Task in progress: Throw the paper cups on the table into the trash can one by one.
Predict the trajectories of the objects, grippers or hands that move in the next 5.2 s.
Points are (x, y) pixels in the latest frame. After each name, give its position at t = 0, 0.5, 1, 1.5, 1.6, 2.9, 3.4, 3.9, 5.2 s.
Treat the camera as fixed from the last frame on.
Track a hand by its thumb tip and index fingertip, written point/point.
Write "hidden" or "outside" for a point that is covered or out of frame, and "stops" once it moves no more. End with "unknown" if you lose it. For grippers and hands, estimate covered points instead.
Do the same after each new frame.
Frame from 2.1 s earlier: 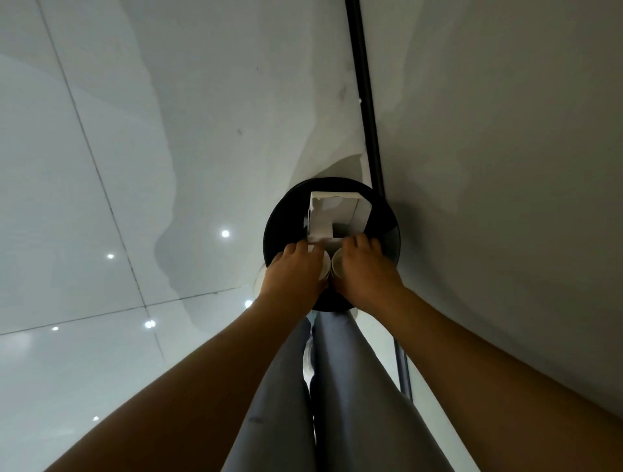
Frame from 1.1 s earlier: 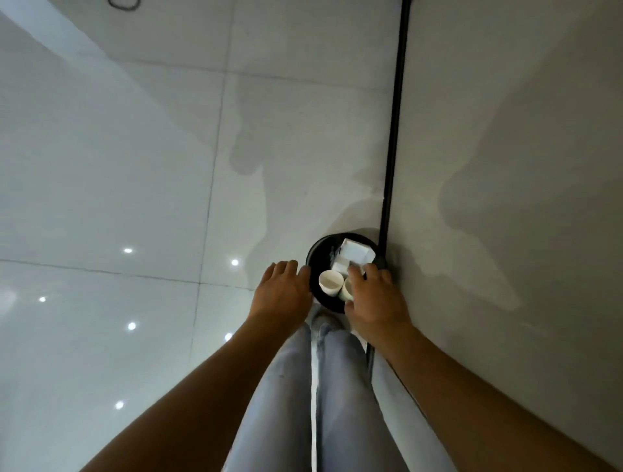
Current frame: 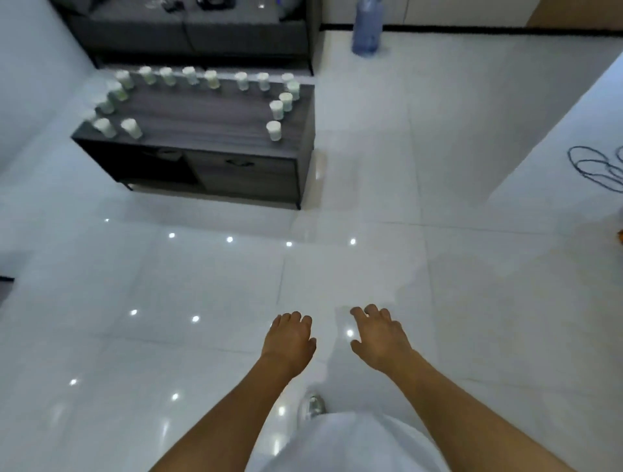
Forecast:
white paper cup: (104, 127) (104, 127) (104, 127) (104, 127) (104, 127) (104, 127) (111, 126) (100, 93) (119, 140)
white paper cup: (131, 127) (131, 127) (131, 127) (131, 127) (131, 127) (131, 127) (134, 126) (117, 92) (98, 176)
left hand: (314, 333)/(307, 318) (214, 238)/(209, 235) (134, 160)/(130, 162) (67, 121)/(66, 123) (65, 114)/(65, 116) (88, 102)/(91, 100) (106, 127)/(115, 122) (94, 94)/(106, 89) (112, 140)/(132, 142)
right hand: (354, 336)/(354, 308) (252, 230)/(252, 214) (174, 152)/(173, 142) (105, 119)/(109, 112) (104, 114)/(107, 108) (110, 107)/(118, 104) (132, 129)/(133, 124) (113, 95)/(118, 90) (92, 172)/(109, 176)

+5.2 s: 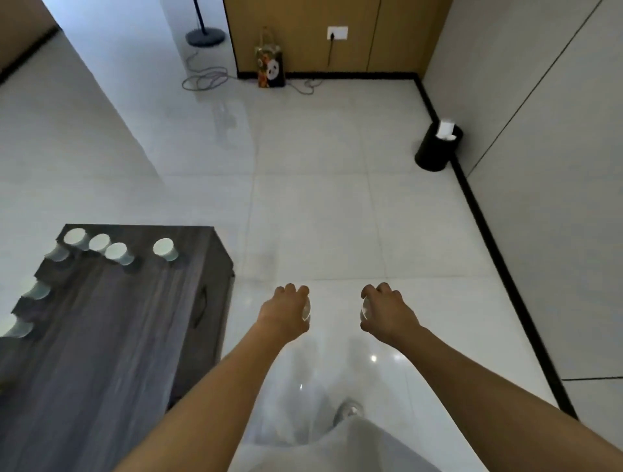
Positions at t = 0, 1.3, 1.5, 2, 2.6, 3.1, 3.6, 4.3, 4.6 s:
white paper cup: (304, 308) (489, 107) (493, 89) (473, 55) (466, 61) (446, 105) (439, 132) (444, 105) hidden
white paper cup: (367, 309) (522, 118) (523, 99) (498, 70) (484, 72) (456, 112) (445, 135) (450, 105) hidden
left hand: (307, 316)/(304, 289) (489, 113)/(486, 105) (493, 94)/(489, 87) (474, 59)/(471, 54) (467, 65)/(461, 62) (448, 110)/(442, 106) (442, 136)/(436, 133) (441, 100)/(436, 100) (445, 70)/(436, 71)
right hand: (364, 320)/(364, 294) (519, 122)/(519, 114) (521, 103)/(520, 97) (495, 74)/(495, 69) (482, 73)/(481, 72) (455, 113)/(455, 111) (443, 135)/(444, 134) (449, 106)/(445, 104) (448, 73)/(440, 72)

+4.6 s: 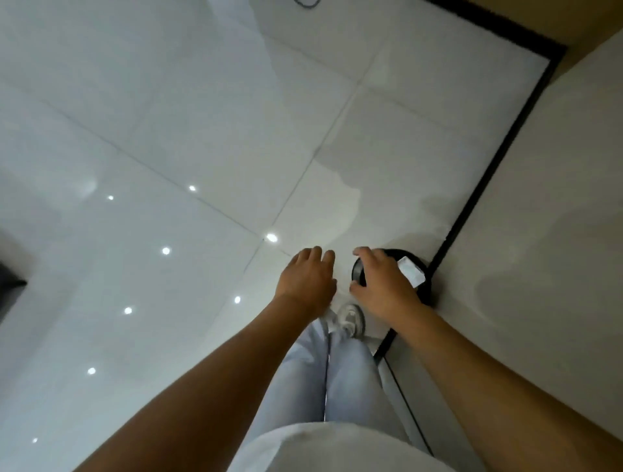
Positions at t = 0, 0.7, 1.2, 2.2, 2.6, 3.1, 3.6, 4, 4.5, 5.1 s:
left hand: (337, 274)/(330, 247) outside outside outside outside outside outside outside outside outside
right hand: (350, 280)/(354, 249) outside outside outside outside outside outside outside outside outside

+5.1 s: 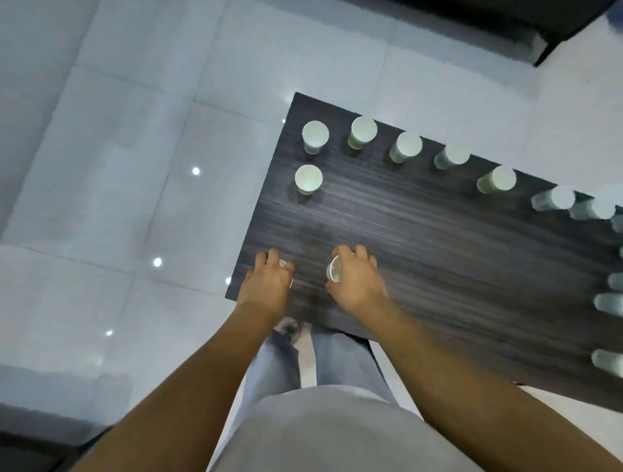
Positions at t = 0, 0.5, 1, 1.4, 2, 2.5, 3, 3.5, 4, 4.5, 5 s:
white paper cup: (283, 272) (446, 375) outside outside outside outside outside outside outside outside outside
white paper cup: (337, 269) (491, 440) outside outside outside outside outside outside outside outside outside
left hand: (290, 286)/(291, 261) (436, 386)/(453, 361) outside outside outside outside outside outside outside outside outside
right hand: (329, 281)/(336, 253) (472, 440)/(506, 423) outside outside outside outside outside outside outside outside outside

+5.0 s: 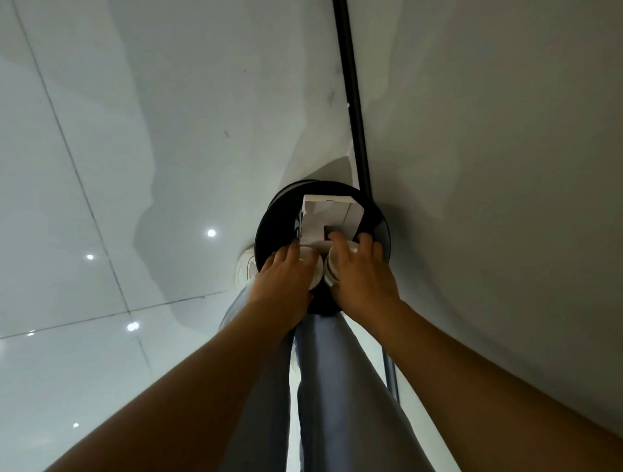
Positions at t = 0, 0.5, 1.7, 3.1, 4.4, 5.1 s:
white paper cup: (311, 267) (301, 279) stops
white paper cup: (339, 263) (334, 285) stops
left hand: (316, 291)/(317, 241) (155, 424)/(141, 324) unknown
right hand: (329, 282)/(330, 233) (299, 411)/(278, 298) unknown

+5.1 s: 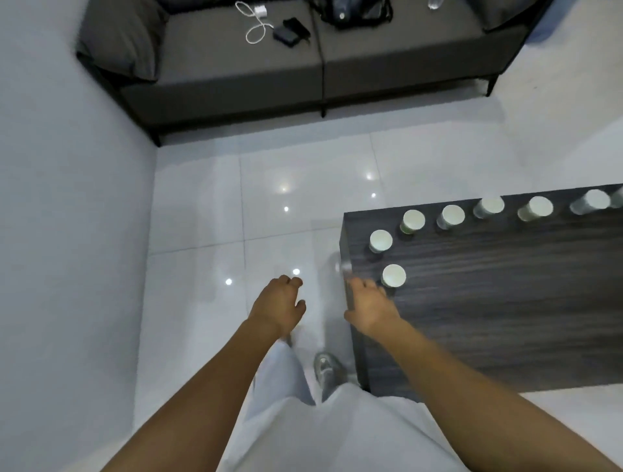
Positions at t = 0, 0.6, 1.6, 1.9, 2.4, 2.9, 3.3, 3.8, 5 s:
white paper cup: (393, 276) (393, 276) (395, 273) (399, 279) (436, 384) outside outside outside hidden
white paper cup: (381, 241) (381, 241) (386, 246) (389, 248) (452, 330) outside outside outside hidden
left hand: (302, 294)/(299, 275) (350, 224)/(358, 214) (379, 255)/(396, 247) (381, 255)/(400, 251) (440, 330)/(469, 340) outside outside outside unknown
right hand: (348, 311)/(350, 281) (373, 274)/(392, 265) (385, 274)/(405, 265) (390, 276)/(408, 274) (427, 373)/(452, 386) outside outside outside unknown

